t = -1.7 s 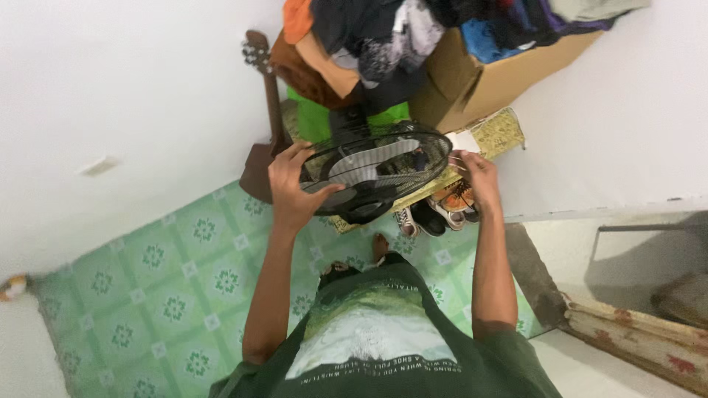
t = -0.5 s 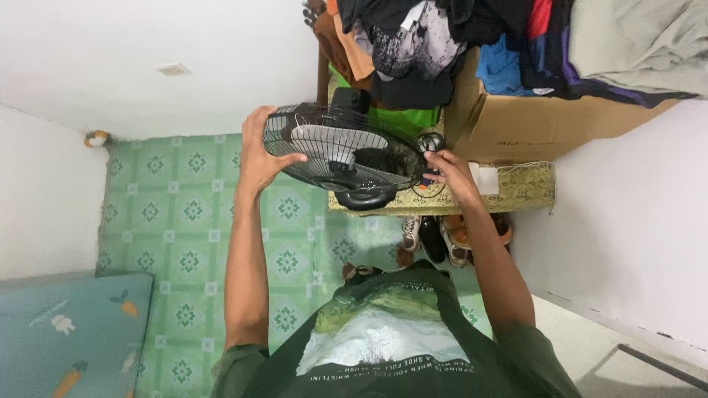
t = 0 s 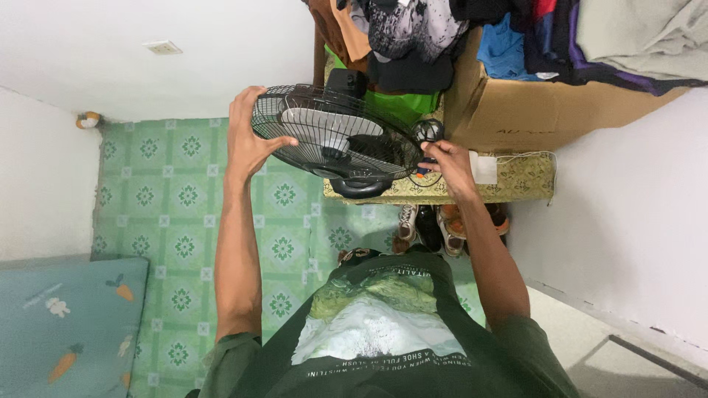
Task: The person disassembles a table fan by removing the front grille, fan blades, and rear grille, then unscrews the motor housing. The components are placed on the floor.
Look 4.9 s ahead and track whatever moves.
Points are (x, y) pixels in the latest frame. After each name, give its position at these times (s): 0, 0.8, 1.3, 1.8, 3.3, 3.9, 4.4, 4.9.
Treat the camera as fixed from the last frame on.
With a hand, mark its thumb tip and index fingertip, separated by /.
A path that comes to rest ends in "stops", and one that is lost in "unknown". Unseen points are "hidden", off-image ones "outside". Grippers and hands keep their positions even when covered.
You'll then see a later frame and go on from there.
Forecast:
round black wire front grille: (334, 155) (336, 150) (337, 148) (353, 158) (380, 162) (383, 166) (386, 169) (390, 173)
black table fan with grey blades: (341, 130) (340, 122) (342, 122) (357, 132) (380, 140) (383, 144) (382, 148) (385, 153)
left hand: (301, 145)/(263, 89) (301, 143)/(260, 81) (222, 109)/(224, 97) (249, 116)/(263, 120) (295, 144)/(287, 137) (298, 153)/(282, 144) (306, 175)/(281, 152) (306, 177)/(282, 154)
right hand: (425, 144)/(424, 154) (425, 161)/(429, 147) (426, 155)/(434, 146) (446, 158)/(449, 150) (473, 151)/(477, 138) (480, 153)/(480, 141) stops

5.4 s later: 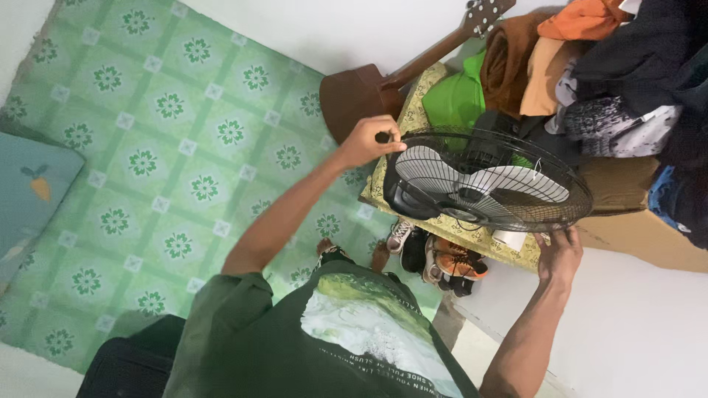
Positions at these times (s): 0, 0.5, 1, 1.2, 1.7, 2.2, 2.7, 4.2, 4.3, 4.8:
round black wire front grille: (476, 197) (475, 196) (465, 200) (465, 198) (456, 203) (460, 207) (456, 209) (455, 204) stops
black table fan with grey blades: (478, 177) (477, 176) (470, 179) (469, 177) (462, 182) (466, 185) (463, 186) (463, 182) stops
left hand: (405, 148)/(395, 141) (408, 147)/(403, 134) (400, 136)/(406, 129) (403, 133)/(408, 129) (405, 133)/(404, 135) (401, 141)/(404, 138) (405, 143)/(409, 143) (370, 142)/(380, 138) (374, 156)/(379, 146) (372, 169)/(374, 166)
right hand: (557, 227)/(560, 215) (554, 232)/(558, 218) (629, 242)/(631, 236) (499, 142)/(507, 133) (402, 127)/(416, 128) (429, 110)/(432, 115) (479, 176)/(500, 148) (483, 149)/(497, 143) (483, 149)/(497, 142) (519, 134)/(500, 128)

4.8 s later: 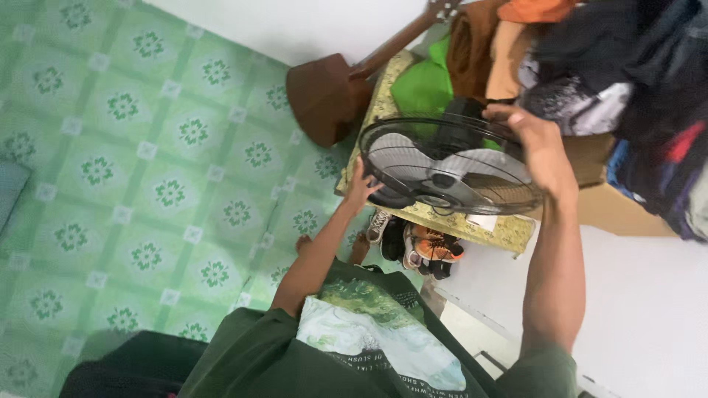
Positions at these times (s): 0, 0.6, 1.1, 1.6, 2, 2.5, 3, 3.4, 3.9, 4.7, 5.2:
round black wire front grille: (445, 182) (443, 169) (458, 165) (459, 170) (461, 173) (456, 168) (443, 157) (441, 155) (441, 152) (412, 143) (396, 138)
black table fan with grey blades: (451, 161) (449, 148) (462, 142) (458, 147) (461, 150) (464, 148) (463, 139) (467, 132) (463, 131) (435, 127) (427, 120)
left hand: (359, 159)/(359, 154) (353, 151)/(354, 153) (371, 144)/(379, 144) (369, 142)/(373, 152) (376, 147)/(383, 145) (370, 146)/(370, 136) (354, 145)/(360, 148) (353, 144)/(353, 153) (356, 145)/(356, 151) (349, 146)/(360, 143) (343, 145)/(353, 143)
right hand: (511, 114)/(489, 108) (551, 167)/(548, 150) (570, 168)/(560, 149) (566, 178)/(552, 162) (569, 185)/(558, 168) (566, 177)/(557, 159) (543, 176)/(558, 159) (512, 171)/(553, 153) (509, 172)/(552, 155) (453, 189)/(444, 183) (435, 180)/(427, 174)

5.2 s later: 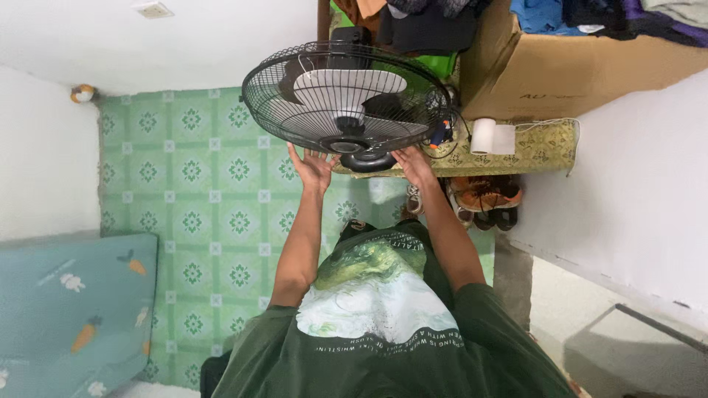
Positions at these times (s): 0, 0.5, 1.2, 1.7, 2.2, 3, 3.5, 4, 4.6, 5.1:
round black wire front grille: (346, 115) (342, 117) (338, 119) (334, 132) (311, 163) (238, 275) (149, 260) (156, 223) (211, 229) (213, 231)
black table fan with grey blades: (350, 91) (349, 96) (345, 96) (342, 104) (295, 86) stops
left hand: (288, 145)/(310, 136) (286, 143)/(311, 134) (283, 146)/(307, 137) (278, 154)/(302, 144) (262, 176)/(290, 161) (230, 261)/(244, 234) (216, 306)/(235, 275) (252, 274)/(246, 271) (268, 252)/(263, 257) (272, 248)/(278, 251)
right hand: (406, 142)/(398, 138) (405, 146)/(402, 142) (422, 144)/(422, 135) (424, 153)/(434, 140) (408, 181)/(417, 164) (374, 217)/(371, 228) (303, 234)/(299, 212) (269, 209)/(281, 199) (330, 235)/(340, 235) (333, 236)/(339, 237)

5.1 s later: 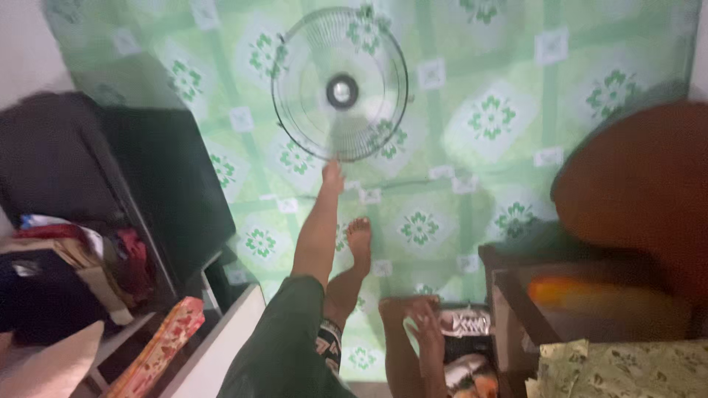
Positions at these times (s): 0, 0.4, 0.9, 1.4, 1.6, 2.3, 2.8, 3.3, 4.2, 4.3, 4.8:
left hand: (338, 147)/(337, 150) (420, 294)/(418, 281) outside unknown
right hand: (427, 317)/(424, 303) (460, 387)/(452, 358) outside unknown

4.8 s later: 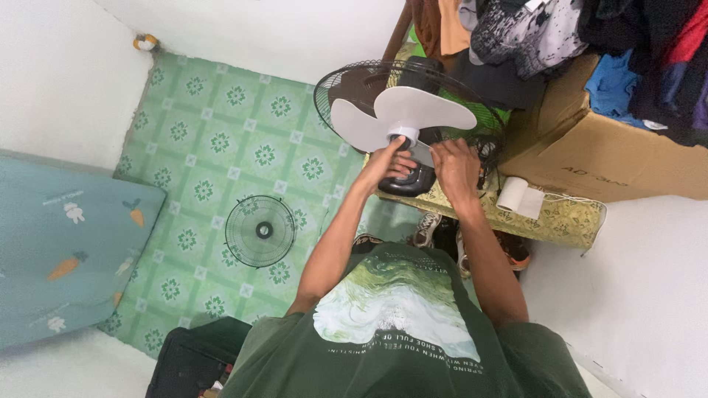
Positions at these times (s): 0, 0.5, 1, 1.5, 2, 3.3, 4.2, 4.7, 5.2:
left hand: (401, 137)/(409, 152) (403, 140)/(406, 152) (403, 143)/(391, 148) (400, 143)/(390, 143) (395, 141)/(395, 146) (399, 145)/(396, 146) (402, 149)/(387, 145) (395, 146)/(390, 149) (390, 143)/(394, 148)

